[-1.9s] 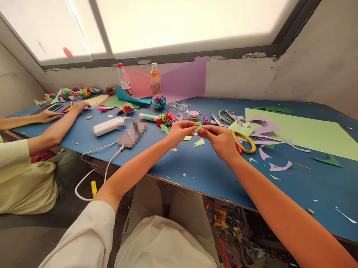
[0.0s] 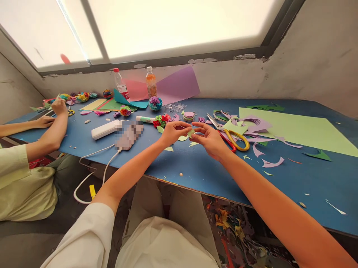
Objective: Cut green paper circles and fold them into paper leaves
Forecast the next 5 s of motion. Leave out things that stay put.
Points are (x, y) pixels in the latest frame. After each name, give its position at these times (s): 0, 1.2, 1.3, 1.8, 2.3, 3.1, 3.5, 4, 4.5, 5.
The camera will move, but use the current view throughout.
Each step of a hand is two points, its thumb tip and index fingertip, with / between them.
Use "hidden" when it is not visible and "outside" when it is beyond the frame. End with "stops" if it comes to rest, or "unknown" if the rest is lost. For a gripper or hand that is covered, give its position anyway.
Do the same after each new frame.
folded light green paper leaf: (191, 133) (191, 134) (191, 133) (176, 134) (160, 132) stops
light green paper circle: (183, 138) (183, 138) (183, 138) (183, 138) (183, 138) (187, 127) (190, 126) (188, 130) (191, 131) (194, 129)
left hand: (194, 127)/(192, 127) (186, 137)/(185, 137) (184, 135)/(183, 135) (178, 137)/(179, 132) (174, 125)/(172, 130) (185, 124)/(184, 123) (186, 127)/(185, 125) (186, 130)/(188, 125) (190, 131)/(191, 126) (194, 132)/(192, 127)
right hand: (189, 134)/(191, 124) (192, 135)/(191, 136) (196, 132)/(193, 132) (183, 142)/(181, 134) (191, 132)/(188, 133) (188, 130)/(188, 123) (197, 122)/(187, 126) (190, 130)/(185, 128) (190, 129)/(189, 130) (190, 128)/(189, 130)

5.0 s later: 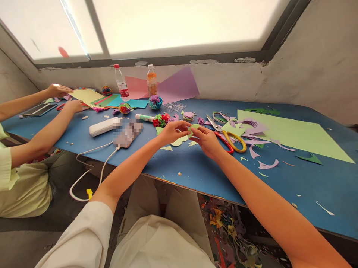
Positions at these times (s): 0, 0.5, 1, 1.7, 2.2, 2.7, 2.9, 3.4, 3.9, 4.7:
light green paper circle: (194, 129) (195, 129) (192, 130) (190, 126) (191, 129) (188, 131) (186, 129) (187, 129) (190, 129) (187, 135)
left hand: (194, 132)/(192, 128) (193, 132)/(191, 128) (192, 135)/(190, 136) (189, 131)/(191, 133) (192, 131)/(191, 130) (186, 133)/(191, 127) (185, 132)/(189, 127) (187, 131)/(189, 127) (194, 135)/(195, 127) (190, 139)/(190, 135)

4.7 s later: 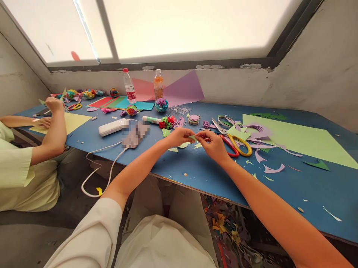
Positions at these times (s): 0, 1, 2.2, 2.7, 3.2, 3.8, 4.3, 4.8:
light green paper circle: (194, 138) (198, 135) (195, 136) (198, 133) (196, 136) (199, 136) (197, 136) (195, 131)
left hand: (196, 142)/(197, 138) (197, 134)/(198, 136) (193, 130)/(191, 130) (194, 132)/(198, 131) (193, 133)/(197, 131) (199, 136)/(202, 136) (195, 137)/(199, 135) (199, 130)/(198, 129)
right hand: (195, 135)/(195, 136) (200, 135)/(196, 132) (199, 133)/(199, 134) (197, 134)/(197, 134) (199, 137)/(196, 135) (200, 136)/(199, 133) (199, 136)/(197, 131) (198, 132)/(195, 128)

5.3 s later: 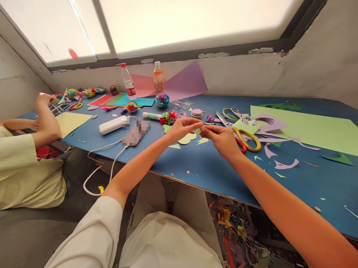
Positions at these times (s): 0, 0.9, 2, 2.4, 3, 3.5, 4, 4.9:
light green paper circle: (199, 130) (200, 127) (200, 130) (203, 131) (196, 140) (192, 139) (191, 142) (180, 131)
left hand: (204, 123)/(204, 125) (204, 128)/(202, 128) (204, 125)/(202, 126) (205, 129)/(203, 127) (193, 133)/(193, 131) (172, 117)/(169, 121) (172, 135)/(167, 130) (180, 125)/(180, 125)
right hand: (200, 127)/(198, 126) (200, 129)/(196, 128) (200, 134)/(200, 128) (204, 134)/(204, 132) (197, 139)/(197, 134) (196, 138)/(196, 137) (195, 141)/(194, 140) (193, 140)/(190, 138)

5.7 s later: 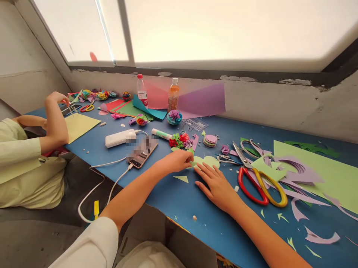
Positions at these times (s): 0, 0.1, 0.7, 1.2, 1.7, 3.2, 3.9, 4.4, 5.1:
light green paper circle: (195, 163) (194, 162) (207, 179) (201, 184) (197, 189) (198, 186) (198, 186) (204, 178) (207, 178)
left hand: (191, 163)/(193, 162) (193, 164)/(194, 164) (207, 176)/(208, 176) (200, 178)/(200, 176) (199, 186)/(196, 183) (193, 185)/(192, 187) (200, 185)/(196, 184) (204, 179)/(202, 179) (205, 178)/(205, 180)
right hand: (198, 179)/(194, 165) (199, 178)/(195, 166) (208, 175)/(205, 173) (202, 179)/(199, 180) (201, 184)/(199, 185) (208, 186)/(201, 189) (205, 183)/(203, 186) (210, 179)/(208, 179) (212, 179)/(208, 179)

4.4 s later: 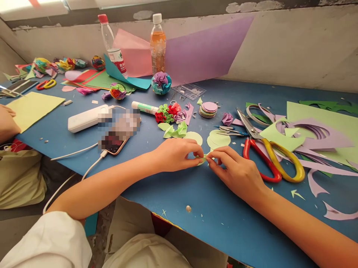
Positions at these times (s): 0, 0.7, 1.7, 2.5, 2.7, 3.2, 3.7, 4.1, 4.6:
light green paper circle: (202, 159) (205, 159) (215, 156) (216, 163) (215, 164) (212, 166) (207, 168) (209, 162) (202, 177)
left hand: (201, 159)/(199, 159) (204, 158)/(203, 159) (213, 158)/(213, 156) (213, 161)/(218, 160) (214, 163)/(217, 161) (213, 165)/(211, 165) (215, 173)/(202, 169) (210, 156)/(207, 151) (202, 176)/(201, 170)
right hand: (210, 158)/(206, 158) (212, 159)/(206, 158) (219, 154)/(217, 156) (220, 158)/(218, 161) (220, 160)/(217, 161) (216, 164)/(212, 165) (213, 165)/(208, 170) (217, 160)/(215, 164) (202, 170)/(201, 168)

